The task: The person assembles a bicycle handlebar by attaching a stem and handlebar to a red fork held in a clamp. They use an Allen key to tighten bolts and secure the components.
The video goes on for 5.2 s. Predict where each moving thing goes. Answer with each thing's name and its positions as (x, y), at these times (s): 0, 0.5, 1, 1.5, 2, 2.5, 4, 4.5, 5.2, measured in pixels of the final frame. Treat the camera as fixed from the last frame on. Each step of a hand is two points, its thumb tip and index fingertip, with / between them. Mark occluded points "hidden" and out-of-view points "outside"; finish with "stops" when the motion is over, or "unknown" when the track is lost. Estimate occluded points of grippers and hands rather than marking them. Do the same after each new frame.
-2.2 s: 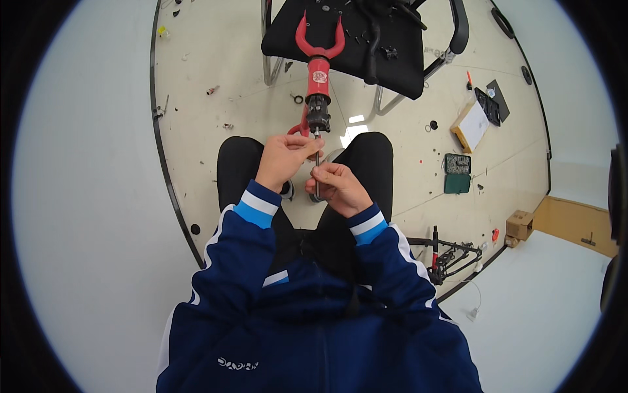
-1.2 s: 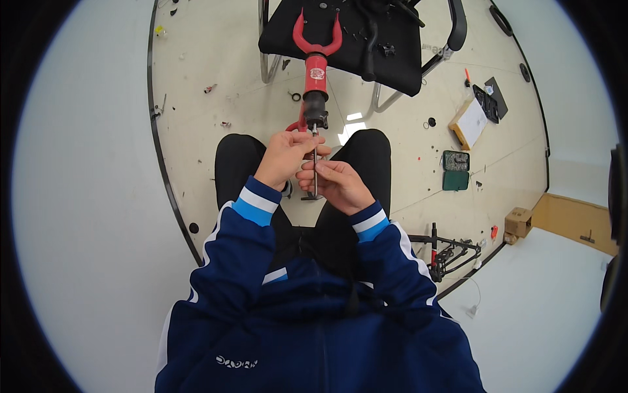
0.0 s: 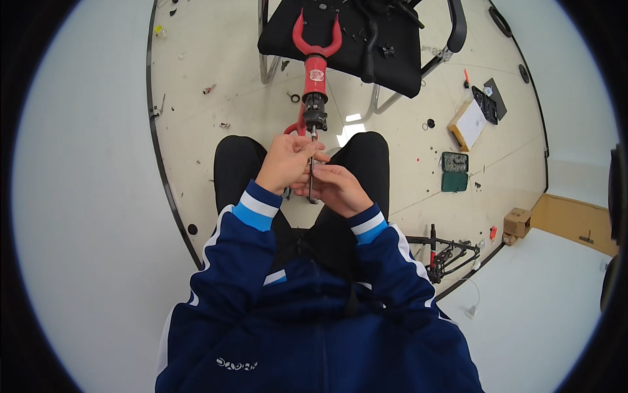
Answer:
Allen key: (311, 172) (312, 169) (313, 170) (311, 174) (318, 172) (314, 175) (315, 178) (323, 168) (406, 97)
headset top cap with bolt: (314, 131) (314, 128) (314, 130) (313, 131) (315, 129) (315, 132) (317, 134) (317, 135) (321, 20)
left hand: (319, 143)/(321, 152) (315, 147)/(316, 150) (316, 148)/(316, 151) (315, 148)/(318, 154) (318, 145)/(321, 150) (314, 136)/(321, 141) (319, 127)/(320, 133) (315, 146)/(311, 137) (317, 26)/(309, 24)
right hand: (316, 164)/(298, 168) (314, 165)/(301, 168) (314, 169)/(302, 173) (311, 171)/(299, 175) (318, 166)/(305, 168) (320, 167)/(305, 169) (309, 172)/(312, 178) (315, 193)/(323, 199) (394, 105)/(394, 115)

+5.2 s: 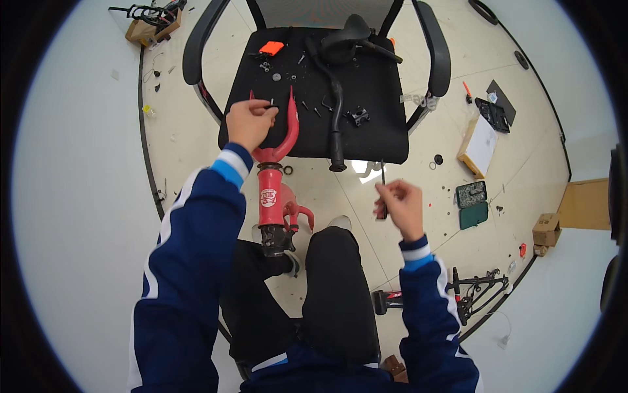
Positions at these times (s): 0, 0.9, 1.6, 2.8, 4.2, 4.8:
Allen key: (383, 187) (370, 136) stops
black ring clamp: (274, 248) (278, 247) (277, 248) (308, 263) (306, 250) (310, 288)
black handlebar stem: (273, 236) (273, 236) (273, 236) (273, 236) (280, 236) (285, 279)
left hand: (274, 109)/(267, 106) (239, 234)/(240, 230) (246, 237)/(245, 234) (251, 238)/(250, 234) (282, 233)/(284, 227) (288, 268)/(290, 261)
right hand: (377, 186)/(380, 195) (276, 245)/(291, 217) (275, 232)/(297, 215) (310, 234)/(306, 227) (291, 241)/(294, 219) (296, 278)/(298, 258)

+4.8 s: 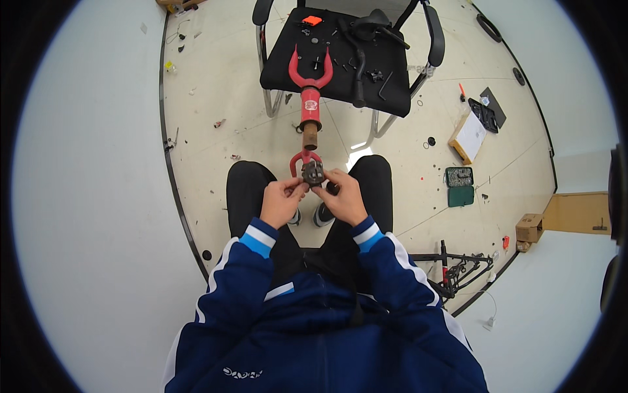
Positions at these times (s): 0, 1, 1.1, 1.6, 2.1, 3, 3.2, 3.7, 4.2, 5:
black ring clamp: (333, 188) hidden hidden hidden hidden hidden (386, 81) stops
black handlebar stem: (313, 174) (322, 190) (324, 189) (386, 105) (391, 56) (379, 60) stops
red bicycle frame with white logo: (311, 105) (311, 105) (311, 105) (311, 105) (311, 105) (311, 105) (311, 105) (311, 106) (310, 114) (310, 137)
left hand: (305, 186)/(306, 183) (314, 205)/(308, 199) (314, 204)/(310, 197) (317, 204)/(314, 198) (317, 203)/(316, 197) (317, 199)/(315, 197) (302, 154)/(301, 153) (326, 148)/(310, 113) (321, 151)/(308, 123) (317, 170)/(309, 148)
right hand: (315, 191)/(318, 172) (313, 198)/(318, 195) (316, 194)/(320, 192) (374, 108)/(384, 108) (388, 64)/(397, 55) (369, 84)/(381, 72) (347, 94)/(349, 93) (312, 91)/(315, 99) (308, 101)/(318, 101) (309, 121)/(317, 118)

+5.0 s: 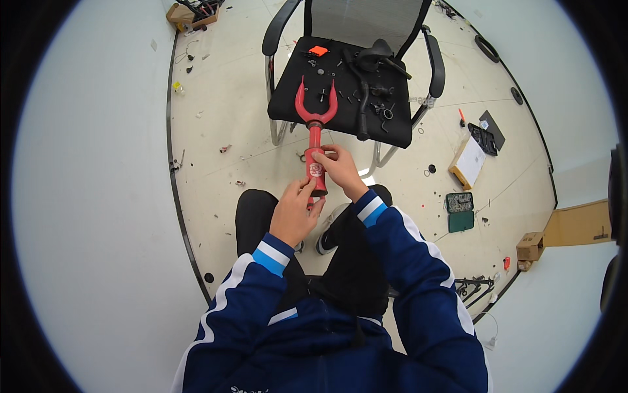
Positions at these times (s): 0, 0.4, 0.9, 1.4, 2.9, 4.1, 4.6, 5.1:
red bicycle fork: (315, 118) (315, 118) (315, 117) (317, 118) (319, 130) (322, 123) (325, 123) (326, 129)
red bicycle frame with white logo: (316, 170) (316, 176) (315, 162) (318, 171) (317, 195) (313, 189) (310, 207) (307, 229)
left hand: (322, 202)/(314, 181) (322, 200)/(311, 184) (320, 179)/(309, 181) (320, 185)/(312, 190) (319, 213)/(307, 214) (315, 205)/(300, 208) (310, 225)/(296, 224) (309, 247)/(294, 244)
right hand: (314, 153)/(321, 150) (315, 155)/(318, 156) (317, 136)/(313, 147) (319, 137)/(315, 145) (321, 151)/(312, 160) (318, 144)/(312, 150) (320, 144)/(314, 151) (322, 151)/(318, 156)

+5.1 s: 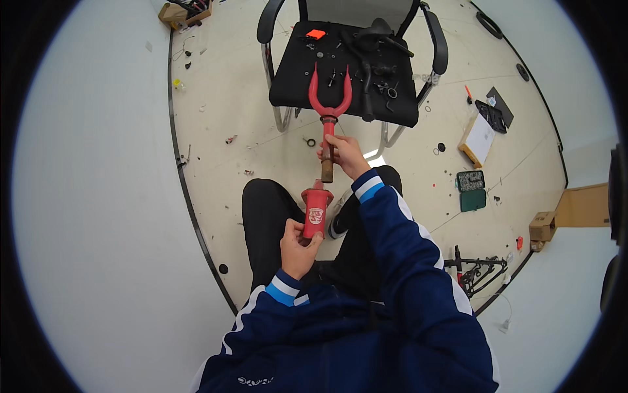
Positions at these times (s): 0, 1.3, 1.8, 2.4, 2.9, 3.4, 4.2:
red bicycle frame with white logo: (316, 215) (316, 210) (316, 211) (317, 212) (317, 215) (319, 217) (319, 202)
left hand: (320, 233)/(305, 231) (320, 229)/(306, 227) (320, 230)/(305, 227) (321, 230)/(306, 228) (322, 233)/(308, 230) (324, 234)/(309, 231) (324, 219)/(310, 220)
right hand: (327, 135)/(324, 140) (318, 153)/(320, 140) (320, 150)/(310, 157) (315, 150)/(309, 152) (319, 144)/(321, 152) (322, 141)/(325, 147) (321, 144)/(313, 158)

